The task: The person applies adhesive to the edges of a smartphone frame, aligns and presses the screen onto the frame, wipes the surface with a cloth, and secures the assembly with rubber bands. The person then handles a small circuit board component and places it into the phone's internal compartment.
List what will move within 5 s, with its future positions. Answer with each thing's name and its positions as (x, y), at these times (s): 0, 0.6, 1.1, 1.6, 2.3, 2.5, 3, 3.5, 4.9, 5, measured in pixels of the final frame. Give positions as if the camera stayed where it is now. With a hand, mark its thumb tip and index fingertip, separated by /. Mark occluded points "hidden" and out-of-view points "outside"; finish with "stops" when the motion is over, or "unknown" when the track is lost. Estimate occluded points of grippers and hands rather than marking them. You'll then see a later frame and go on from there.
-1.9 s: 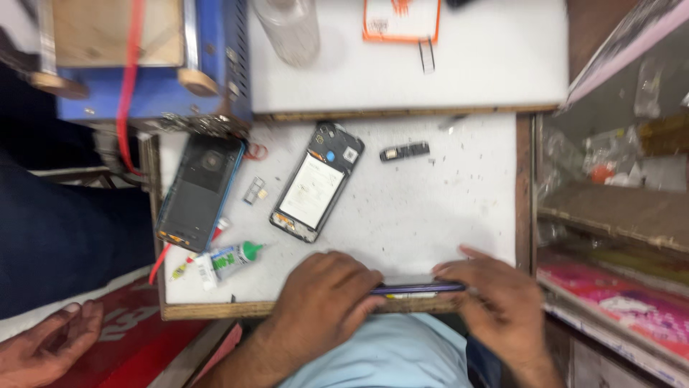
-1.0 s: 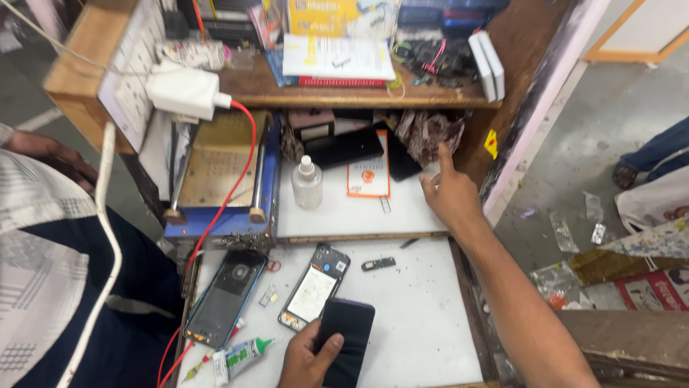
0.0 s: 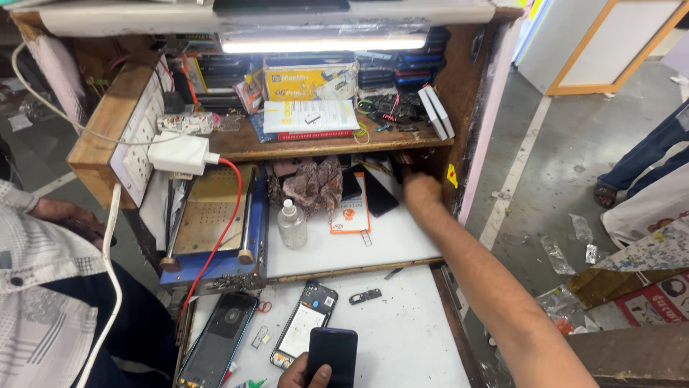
purple smartphone with black screen: (332, 358) (340, 374) (345, 381) outside outside outside outside outside outside outside
pink rubber band: hidden hidden (399, 242) (417, 254) (396, 372) (414, 383) (430, 356) (455, 330) outside outside
metal tweezers: hidden hidden (402, 232) (398, 249) stops
left hand: (327, 359)/(330, 353) (334, 365)/(339, 358) (340, 376)/(344, 367) (339, 387)/(342, 373) outside/(376, 386) outside outside/(369, 372) outside/(358, 379) outside outside
right hand: (413, 184)/(410, 178) (417, 188)/(411, 176) (403, 239)/(401, 229) (422, 259)/(425, 253) (408, 373)/(399, 357) (479, 357)/(470, 358) (435, 385)/(413, 352) (443, 342)/(439, 336) outside outside

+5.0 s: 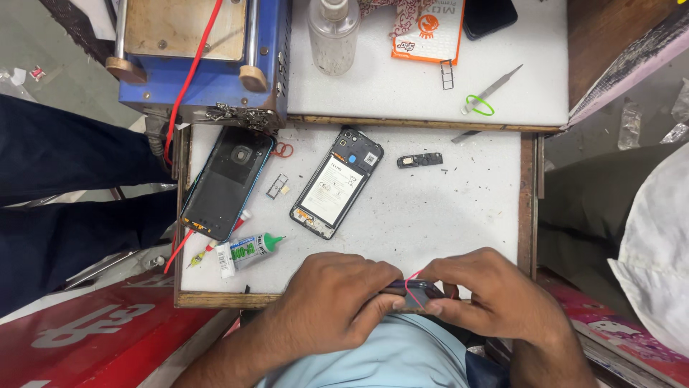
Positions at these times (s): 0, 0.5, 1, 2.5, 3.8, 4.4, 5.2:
purple smartphone with black screen: (407, 293) (380, 298) (412, 275) (391, 268) (398, 269) (380, 261) (377, 261)
pink rubber band: (412, 288) (418, 278) (417, 261) (468, 262) (407, 259) (386, 237) (379, 240)
left hand: (396, 303)/(393, 282) (384, 301)/(380, 283) (401, 287)/(386, 272) (378, 298)/(388, 240) (388, 304)/(392, 243) (362, 260)/(396, 236) (388, 294)/(369, 214)
right hand: (428, 307)/(420, 283) (431, 276)/(416, 277) (417, 293)/(413, 243) (425, 274)/(447, 216) (398, 263)/(403, 239) (422, 250)/(400, 227) (387, 271)/(396, 208)

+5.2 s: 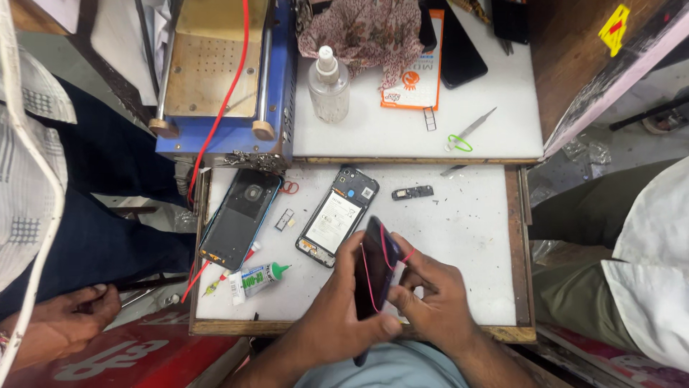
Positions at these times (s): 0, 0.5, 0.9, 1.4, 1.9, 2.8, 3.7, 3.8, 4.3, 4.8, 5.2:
purple smartphone with black screen: (375, 282) (341, 271) (337, 255) (357, 265) (356, 252) (332, 279) (377, 255) (397, 253) (396, 258) (359, 260) (375, 247)
pink rubber band: (377, 264) (350, 248) (327, 230) (338, 245) (328, 228) (313, 282) (355, 259) (374, 258) (377, 256) (366, 250) (374, 241)
green rubber band: (460, 142) (460, 142) (460, 142) (460, 142) (460, 142) (460, 142) (460, 142) (460, 142) (460, 142) (460, 142) (500, 116)
metal tweezers: (474, 126) (474, 126) (474, 126) (474, 126) (474, 126) (474, 126) (474, 126) (474, 126) (474, 126) (474, 126) (508, 126)
left hand: (384, 310)/(366, 239) (326, 263)/(365, 252) (305, 239)/(349, 224) (354, 261)/(370, 225) (340, 241)/(359, 209) (335, 282)/(333, 240) (327, 281)/(338, 235) (311, 279)/(333, 243) (353, 279)/(358, 265) (348, 253)/(347, 246) (374, 262)/(363, 233)
right hand: (385, 292)/(391, 234) (401, 282)/(395, 247) (389, 337)/(379, 265) (423, 295)/(414, 233) (419, 326)/(397, 267) (444, 286)/(420, 241) (437, 258)/(421, 251) (453, 252)/(437, 245) (450, 264)/(445, 258) (467, 186)/(475, 165) (506, 111)/(502, 114)

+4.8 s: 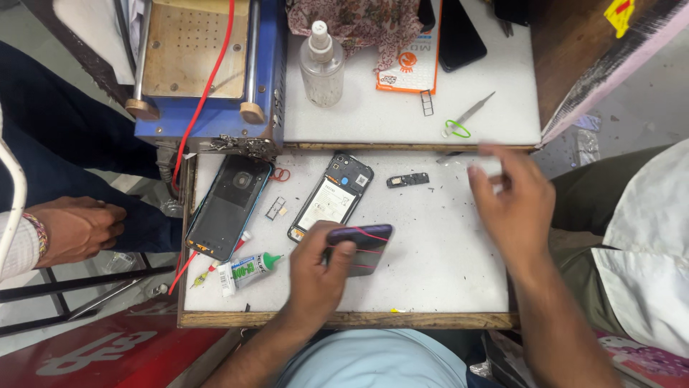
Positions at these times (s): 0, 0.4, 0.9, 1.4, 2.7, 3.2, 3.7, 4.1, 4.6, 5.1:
purple smartphone with black screen: (361, 248) (376, 236) (372, 260) (379, 294) (391, 305) (374, 301) (372, 318) (374, 299) (386, 323) (400, 302)
pink rubber band: (367, 238) (375, 229) (373, 245) (379, 283) (386, 302) (367, 293) (368, 305) (374, 288) (386, 315) (401, 293)
green rubber band: (458, 128) (510, 103) (468, 160) (425, 250) (415, 251) (398, 283) (398, 303) (401, 273) (383, 282) (433, 271)
metal tweezers: (473, 111) (516, 113) (450, 98) stops
left hand: (349, 241)/(348, 234) (374, 250)/(364, 221) (369, 266)/(365, 236) (386, 292)/(386, 273) (393, 307)/(392, 277) (383, 299)/(377, 269) (380, 299)/(386, 268) (390, 286)/(382, 268) (368, 264)/(364, 269) (391, 298)/(390, 275)
right hand: (471, 174)/(480, 153) (514, 98)/(510, 102) (487, 171)/(483, 173) (437, 251)/(432, 257) (428, 264)/(405, 257) (391, 320)/(384, 260) (386, 300)/(374, 276) (417, 277)/(394, 276) (409, 284)/(396, 287) (453, 277)/(432, 259)

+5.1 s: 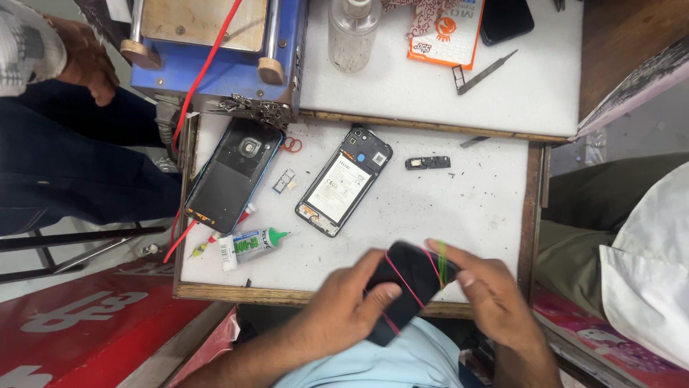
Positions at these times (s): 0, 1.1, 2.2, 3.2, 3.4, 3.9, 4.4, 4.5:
purple smartphone with black screen: (405, 291) (397, 350) (395, 213) (407, 197) (443, 222) (403, 242) (402, 219) (401, 217)
pink rubber band: (406, 282) (397, 346) (411, 201) (406, 195) (448, 217) (403, 233) (402, 217) (401, 214)
green rubber band: (442, 262) (435, 331) (402, 214) (413, 198) (448, 214) (402, 221) (404, 210) (403, 208)
left hand: (398, 289)/(397, 264) (398, 347)/(417, 312) (391, 233)/(374, 219) (396, 237)/(379, 211) (417, 301)/(412, 229) (403, 253)/(411, 221) (407, 235)/(403, 201) (406, 232)/(400, 201)
right hand: (461, 268)/(440, 248) (452, 346)/(402, 310) (385, 261)/(398, 242) (399, 272)/(411, 248) (417, 273)/(428, 225) (443, 280)/(428, 268) (439, 277)/(441, 257) (438, 269)/(443, 250)

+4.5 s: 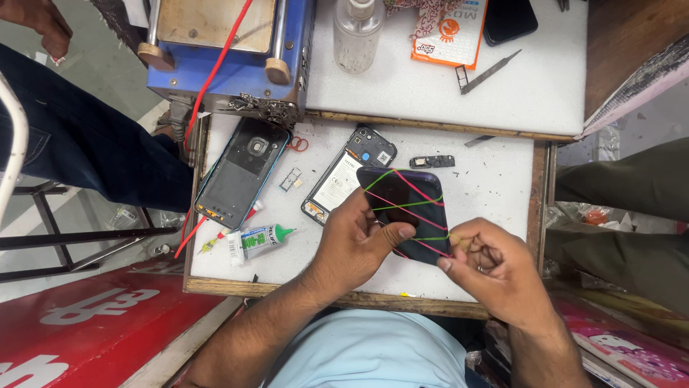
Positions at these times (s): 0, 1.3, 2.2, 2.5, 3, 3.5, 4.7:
purple smartphone with black screen: (407, 216) (359, 202) (444, 239) (447, 235) (438, 235) (412, 231) (409, 233)
pink rubber band: (407, 212) (340, 187) (439, 241) (443, 236) (436, 235) (417, 224) (409, 227)
green rubber band: (409, 207) (377, 215) (447, 243) (447, 239) (442, 238) (419, 226) (410, 228)
left hand: (412, 230)/(407, 199) (362, 212)/(347, 183) (419, 242)/(421, 215) (425, 233)/(426, 211) (419, 232)/(419, 215) (396, 234)/(397, 206) (391, 242)/(387, 202)
right hand: (444, 268)/(450, 249) (457, 256)/(467, 218) (495, 192)/(467, 203) (536, 185)/(478, 210) (537, 186)/(478, 213) (489, 179)/(461, 173) (440, 244)/(437, 235)

